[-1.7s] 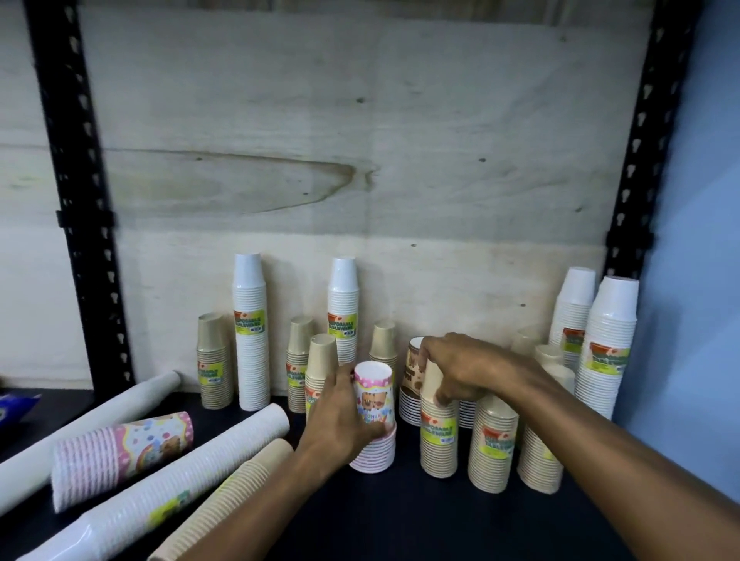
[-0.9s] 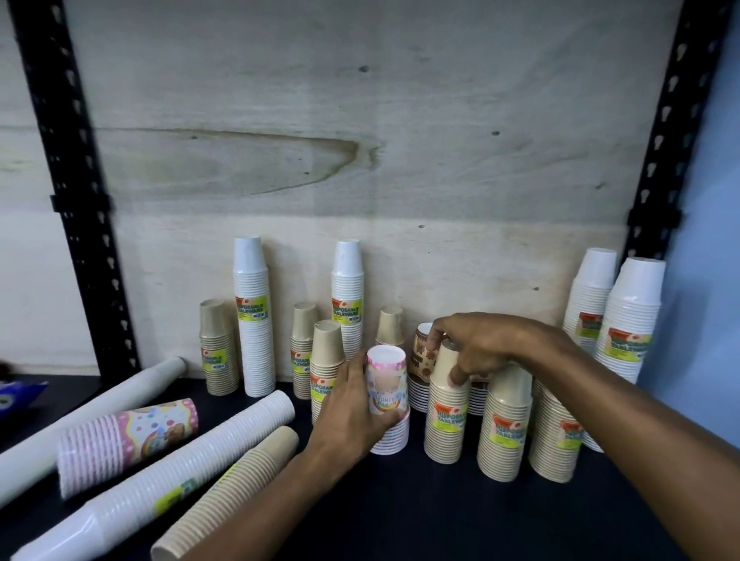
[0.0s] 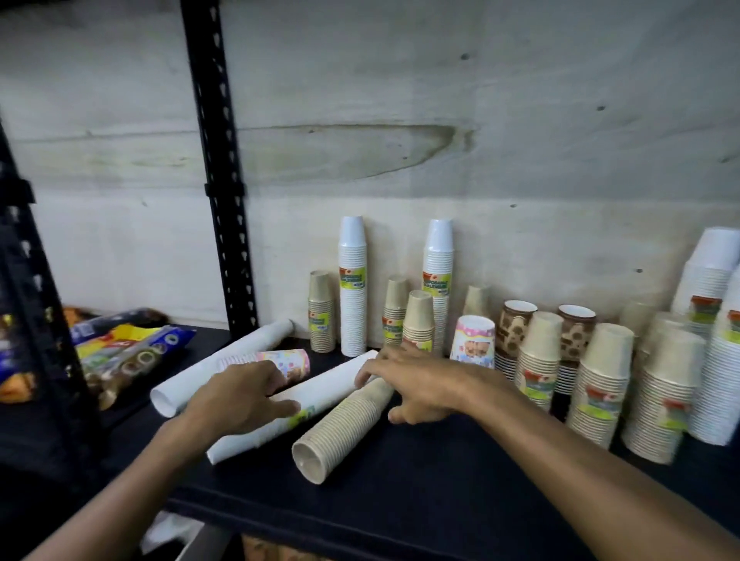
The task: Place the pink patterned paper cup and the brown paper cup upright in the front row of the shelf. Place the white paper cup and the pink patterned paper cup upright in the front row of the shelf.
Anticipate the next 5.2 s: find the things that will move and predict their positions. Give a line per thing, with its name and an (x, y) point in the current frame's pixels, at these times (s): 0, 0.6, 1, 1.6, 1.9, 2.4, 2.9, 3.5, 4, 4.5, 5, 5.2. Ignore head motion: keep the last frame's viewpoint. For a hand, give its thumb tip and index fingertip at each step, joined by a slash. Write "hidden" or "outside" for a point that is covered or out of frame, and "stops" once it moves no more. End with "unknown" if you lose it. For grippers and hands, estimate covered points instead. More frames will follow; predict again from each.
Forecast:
tall white cup stack: (298, 408) (297, 393) (304, 332) (330, 321) (331, 321) (341, 317) (358, 311) (361, 309) (364, 308) stops
brown paper cup stack: (343, 429) (347, 428) (383, 377) (403, 370) (398, 365) (399, 366) (406, 362) stops
tall white cup stack: (220, 365) (220, 365) (220, 365) (220, 365) (220, 365) (220, 365) (220, 365) (220, 365) (220, 365) (220, 365) (220, 365) (218, 351)
left hand: (299, 402)/(279, 387) (258, 438)/(261, 376) (285, 325)/(264, 294) (339, 287)/(332, 246) (358, 345)/(337, 307) (360, 389)/(341, 349) (374, 384)/(353, 340) (370, 388)/(354, 348) (371, 387)/(355, 346) (346, 390)/(333, 354) (258, 329)/(249, 323) (260, 345)/(229, 349)
right hand: (391, 414)/(355, 377) (390, 418)/(358, 387) (406, 371)/(379, 342) (404, 362)/(381, 312) (385, 351)/(395, 292) (380, 404)/(395, 364) (393, 401)/(410, 360) (395, 401)/(417, 362) (397, 400)/(419, 363) (399, 415)/(426, 382) (290, 401)/(287, 355) (294, 395)/(275, 339)

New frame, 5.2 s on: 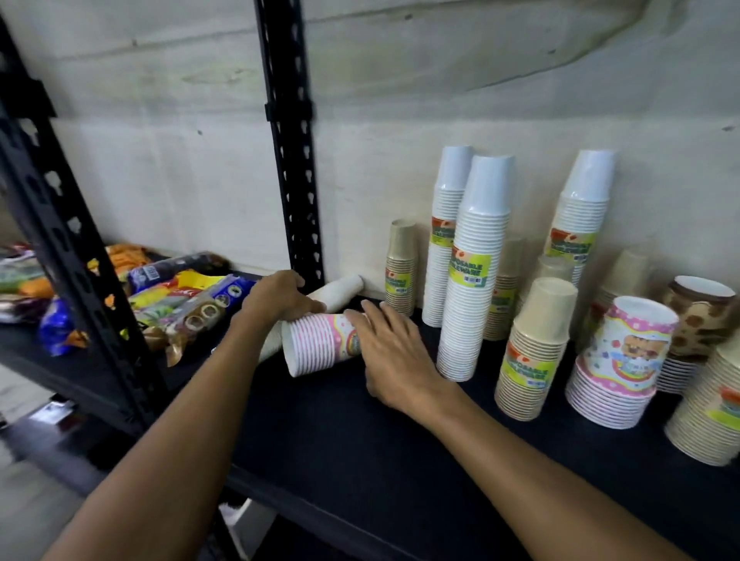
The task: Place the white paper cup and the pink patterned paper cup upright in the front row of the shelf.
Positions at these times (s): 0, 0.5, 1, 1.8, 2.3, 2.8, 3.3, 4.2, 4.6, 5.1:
tall white cup stack: (289, 319) (290, 310) (330, 257) (331, 262) (338, 260) (344, 260) (343, 261) (351, 264) (378, 272) (374, 272)
pink patterned paper cup stack: (330, 341) (352, 349) (407, 358) (411, 357) (414, 355) (415, 355) (431, 370) (623, 426) (653, 420) (660, 421)
left hand: (330, 307)/(295, 308) (320, 298)/(311, 293) (335, 264)/(337, 245) (360, 322)/(325, 280) (360, 344)/(332, 296) (363, 344)/(340, 295) (361, 349)/(340, 303) (368, 349)/(348, 308) (392, 362)/(374, 318) (392, 362)/(373, 318)
right hand: (371, 371)/(350, 304) (374, 367)/(372, 316) (386, 331)/(409, 271) (386, 402)/(433, 328) (397, 401)/(436, 336) (395, 396)/(439, 329) (410, 412)/(453, 340) (589, 477)/(642, 403) (612, 466)/(681, 414) (626, 470)/outside

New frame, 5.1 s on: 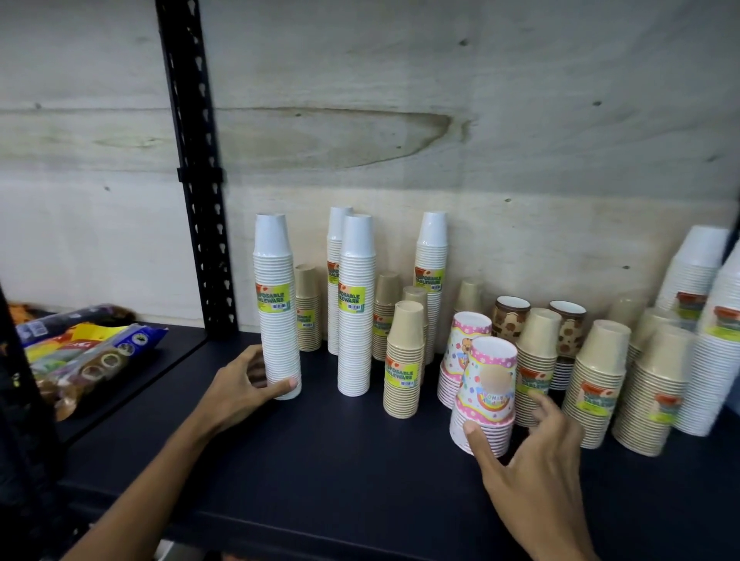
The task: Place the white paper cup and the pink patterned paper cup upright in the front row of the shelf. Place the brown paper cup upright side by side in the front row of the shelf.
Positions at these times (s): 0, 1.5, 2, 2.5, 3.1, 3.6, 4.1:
tall white cup stack: (276, 307) (244, 301) (230, 300) (227, 295) stops
left hand: (296, 385)/(280, 349) (260, 381)/(241, 341) (248, 382)/(225, 342) (258, 387)/(236, 355) (315, 275)/(282, 253) (324, 273)/(297, 259) (313, 299)/(282, 271)
right hand: (465, 435)/(528, 394) (340, 373)/(371, 345) (341, 374)/(372, 350) (342, 389)/(377, 364) (336, 430)/(343, 410) stops

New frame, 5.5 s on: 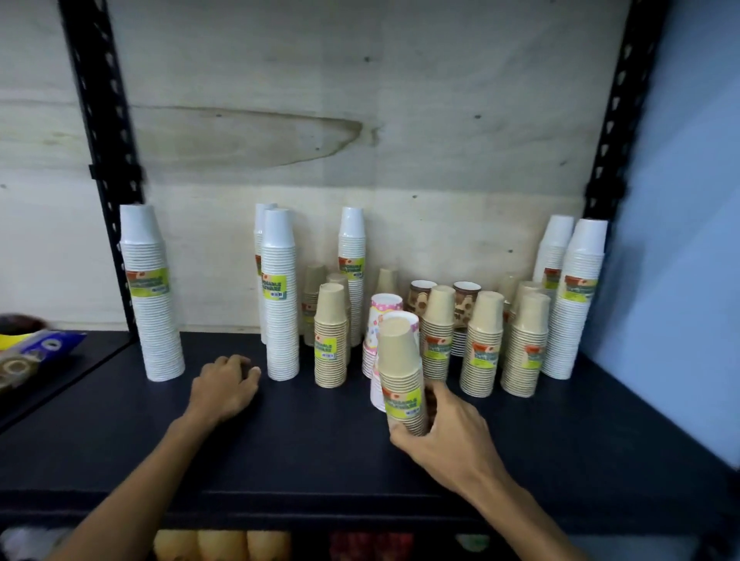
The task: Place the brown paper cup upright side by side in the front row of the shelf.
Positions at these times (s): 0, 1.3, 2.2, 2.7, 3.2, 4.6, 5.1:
tall white cup stack: (279, 295) (279, 295) (279, 295) (284, 287) (281, 288) (283, 289) (249, 287)
tall white cup stack: (150, 293) (150, 293) (150, 293) (176, 284) (227, 265) (227, 251) (227, 251)
brown paper cup stack: (402, 379) (499, 366) (463, 357) stops
left hand: (256, 368)/(247, 365) (234, 368)/(228, 367) (177, 354)/(117, 332) (200, 347)/(178, 328) (247, 325)/(227, 308) (241, 311)/(237, 312) (245, 320)/(242, 294)
right hand: (392, 424)/(409, 388) (491, 394)/(523, 385) (251, 364)/(281, 324) (269, 348)/(306, 311) (266, 346)/(297, 308) (273, 348)/(300, 314) (243, 359)/(264, 327)

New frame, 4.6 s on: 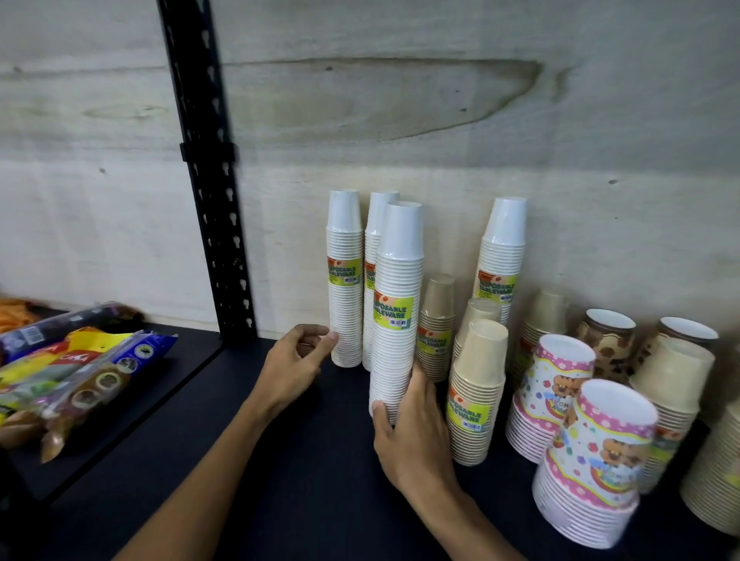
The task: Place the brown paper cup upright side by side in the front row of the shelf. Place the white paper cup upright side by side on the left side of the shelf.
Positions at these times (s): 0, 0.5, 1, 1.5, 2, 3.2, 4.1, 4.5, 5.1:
tall white cup stack: (395, 312) (350, 307) (323, 298) stops
tall white cup stack: (498, 287) (498, 287) (498, 287) (498, 287) (492, 285) (415, 223) (388, 305) (373, 304) (365, 302)
left hand: (337, 333)/(329, 329) (346, 356)/(340, 314) (324, 341)/(319, 300) (328, 355)/(320, 307) (330, 355)/(319, 308) (323, 368)/(317, 315) (326, 364)/(322, 317) (325, 372)/(322, 324) (328, 370)/(330, 327)
right hand: (378, 393)/(414, 347) (339, 402)/(364, 357) (350, 399)/(361, 361) (439, 282)/(456, 275) (471, 258)/(508, 251) (394, 149)/(436, 144) (353, 319)/(394, 295) (363, 362)/(389, 335) (348, 364)/(372, 328)

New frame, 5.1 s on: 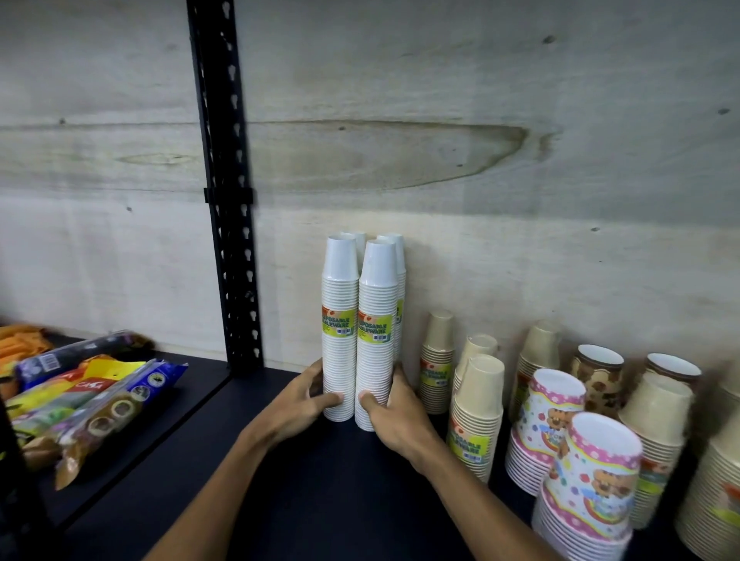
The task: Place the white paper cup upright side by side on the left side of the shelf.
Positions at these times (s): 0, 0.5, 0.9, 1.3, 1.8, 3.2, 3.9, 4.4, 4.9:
tall white cup stack: outside outside outside outside outside outside outside outside (555, 234)
tall white cup stack: outside outside outside outside outside outside outside outside (731, 244)
left hand: (341, 399)/(343, 358) (343, 398)/(345, 361) (344, 399)/(344, 360) (318, 391)/(306, 352) (465, 310)/(460, 282) outside outside outside (580, 91)/(569, 74)
right hand: (360, 394)/(382, 359) (371, 391)/(392, 362) (367, 390)/(390, 358) (373, 376)/(408, 346) (561, 322)/(569, 300) outside outside outside (648, 133)/(660, 145)

